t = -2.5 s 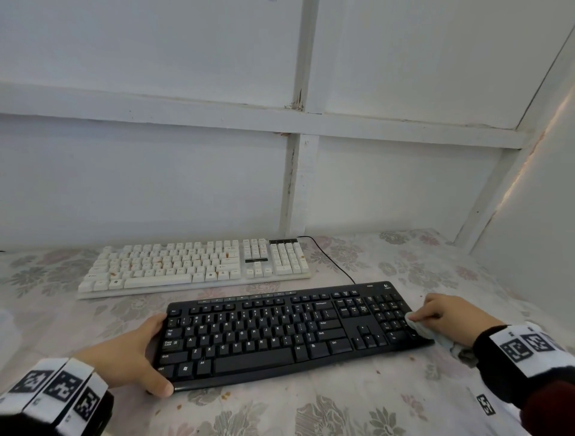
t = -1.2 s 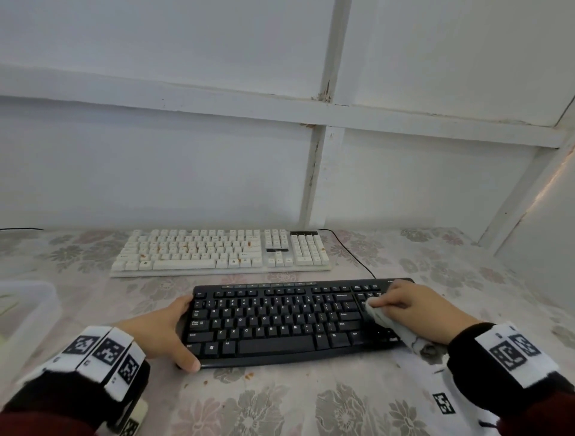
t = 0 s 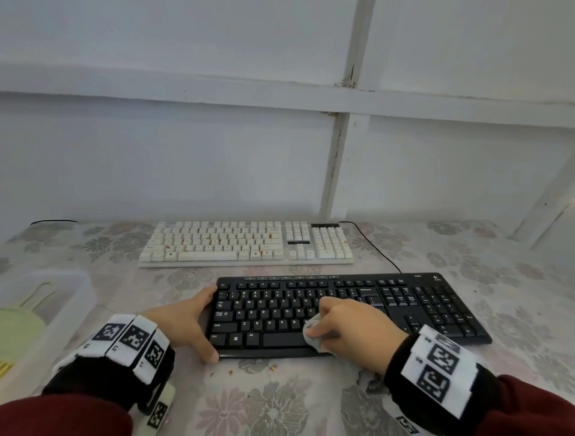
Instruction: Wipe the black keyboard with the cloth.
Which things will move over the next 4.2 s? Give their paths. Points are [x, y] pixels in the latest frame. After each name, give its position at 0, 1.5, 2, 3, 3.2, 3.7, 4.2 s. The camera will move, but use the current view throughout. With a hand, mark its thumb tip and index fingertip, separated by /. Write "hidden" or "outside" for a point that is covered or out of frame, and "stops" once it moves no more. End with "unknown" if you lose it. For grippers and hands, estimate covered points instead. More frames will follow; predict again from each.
gray cloth: [316, 334] [333, 333] [222, 341] [342, 335] [373, 333] [358, 329] [394, 335]
right hand: [314, 331]/[300, 333] [336, 331]/[324, 336] [222, 332]/[215, 338] [345, 335]/[346, 340] [376, 334]/[375, 339] [357, 330]/[362, 337] [402, 336]/[402, 338]

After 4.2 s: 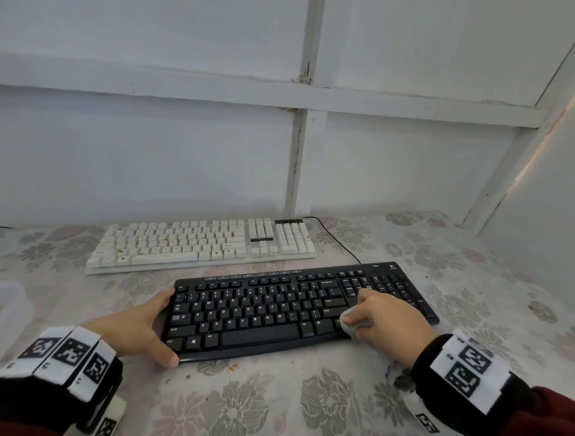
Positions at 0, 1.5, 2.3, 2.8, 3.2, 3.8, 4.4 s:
gray cloth: [352, 324] [410, 321] [432, 316] [417, 285] [430, 301] [448, 323] [472, 323]
left hand: [174, 375]/[186, 290] [174, 374]/[181, 288] [175, 373]/[180, 289] [167, 374]/[183, 288] [169, 374]/[182, 289] [169, 377]/[185, 289] [180, 382]/[179, 303]
right hand: [359, 323]/[359, 326] [382, 303]/[382, 308] [418, 312]/[422, 317] [408, 268]/[398, 267] [416, 291]/[409, 281] [439, 319]/[432, 315] [442, 307]/[428, 294]

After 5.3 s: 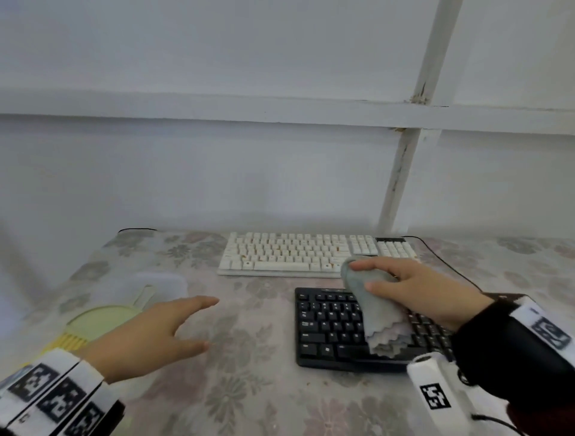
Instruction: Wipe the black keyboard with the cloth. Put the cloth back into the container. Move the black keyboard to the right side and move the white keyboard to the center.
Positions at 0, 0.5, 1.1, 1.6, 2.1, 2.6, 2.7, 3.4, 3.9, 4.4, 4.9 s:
black keyboard: [418, 331] [418, 331] [418, 331] [418, 331] [418, 331] [418, 331] [418, 331] [420, 331] [416, 332] [461, 331] [555, 296]
gray cloth: [379, 307] [157, 296] [131, 331] [132, 342] [130, 345] [132, 342] [132, 342] hidden hidden hidden hidden
green brush with yellow bristles: [97, 325] [100, 336] [100, 336] [98, 334] [105, 336] [111, 336] stops
left hand: [217, 336]/[227, 289] [100, 329]/[117, 289] [89, 327]/[97, 309] [77, 317]/[89, 297] [80, 323]/[91, 301] [135, 300]/[140, 280] [176, 301]/[182, 275] [335, 343]/[317, 299] [331, 374]/[323, 328] [398, 372]/[353, 313] [493, 321]/[463, 291]
right hand: [362, 284]/[345, 269] [160, 273]/[160, 252] [136, 306]/[151, 299] [135, 328]/[161, 307] [129, 341]/[162, 318] [266, 299]/[284, 268] [325, 298]/[340, 269] [558, 359]/[571, 319] [554, 367]/[540, 333] outside outside

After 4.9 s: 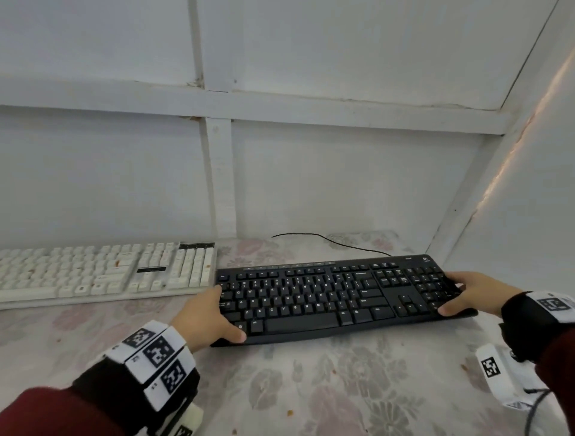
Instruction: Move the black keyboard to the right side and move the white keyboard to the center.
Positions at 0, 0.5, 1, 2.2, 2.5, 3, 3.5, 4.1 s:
black keyboard: [337, 298] [327, 274] [322, 266] [347, 255] stops
white keyboard: [90, 272] [90, 272] [90, 272] [89, 273] [94, 274] [94, 276] [81, 313] [86, 381]
left hand: [245, 339]/[234, 305] [254, 296]/[231, 259] [249, 284]/[228, 254] [5, 306]/outside outside outside outside outside
right hand: [447, 316]/[434, 289] [419, 285]/[415, 267] [409, 277]/[404, 262] [176, 287]/[184, 270] [175, 292]/[193, 271] [185, 289]/[185, 278] [187, 323]/[207, 311] [224, 399]/[242, 383]

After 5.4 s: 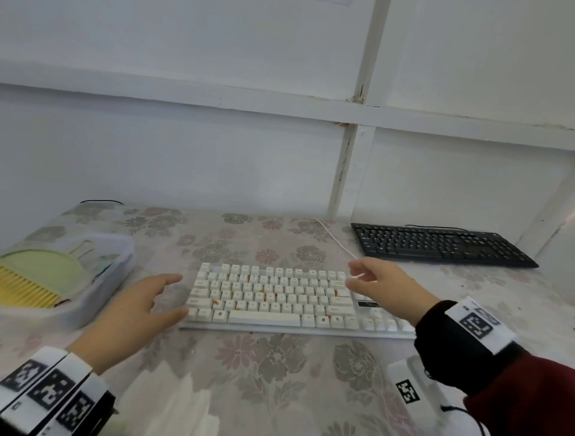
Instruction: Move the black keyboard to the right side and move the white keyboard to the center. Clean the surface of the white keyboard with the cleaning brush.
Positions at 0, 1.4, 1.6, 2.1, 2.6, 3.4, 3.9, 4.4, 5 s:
white keyboard: [298, 298] [298, 298] [298, 298] [298, 298] [298, 298] [311, 303] [309, 301] stops
green brush with yellow bristles: [38, 274] [56, 284] [50, 274] [94, 204] [352, 234] [430, 294] [434, 289] [481, 271] [469, 284]
left hand: [188, 308]/[184, 272] outside/[22, 236] outside/[22, 236] outside/[28, 258] [42, 306]/[62, 250] [218, 327]/[195, 277] [208, 336]/[203, 277] [206, 338]/[202, 259] [210, 333]/[201, 257]
right hand: [341, 278]/[342, 262] [70, 258]/[96, 248] [75, 251]/[83, 242] [129, 199]/[131, 192] [368, 221]/[362, 218] [438, 279]/[433, 286] [448, 276]/[436, 279] [495, 253]/[495, 244] [478, 267]/[477, 263]

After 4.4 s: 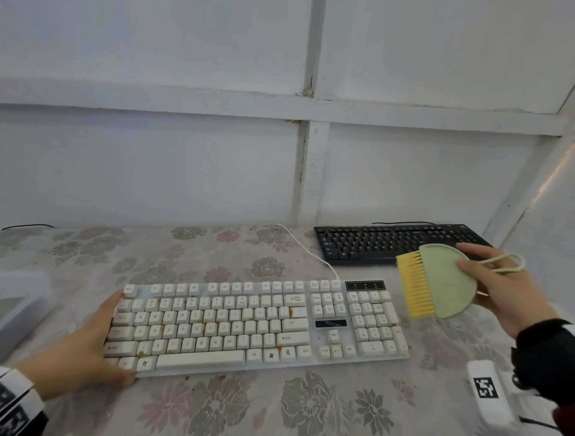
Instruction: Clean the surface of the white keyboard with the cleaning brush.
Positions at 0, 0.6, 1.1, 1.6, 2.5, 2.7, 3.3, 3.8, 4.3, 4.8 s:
green brush with yellow bristles: [438, 281] [425, 301] [439, 305] [432, 340] [426, 337] [409, 290] [428, 309] [404, 351] [396, 315] [411, 310]
left hand: [135, 388]/[132, 291] [132, 388]/[131, 289] [134, 385]/[128, 288] [132, 386]/[128, 290] [131, 391]/[132, 296] [129, 390]/[134, 300] [132, 383]/[130, 285] [139, 367]/[146, 299] [132, 384]/[135, 289] [133, 387]/[130, 288]
right hand: [453, 258]/[454, 248] [433, 280]/[434, 273] [452, 286]/[444, 271] [445, 318]/[430, 299] [430, 307]/[415, 289] [419, 273]/[404, 253] [440, 285]/[424, 264] [409, 326]/[392, 311] [402, 293]/[387, 278] [422, 287]/[407, 268]

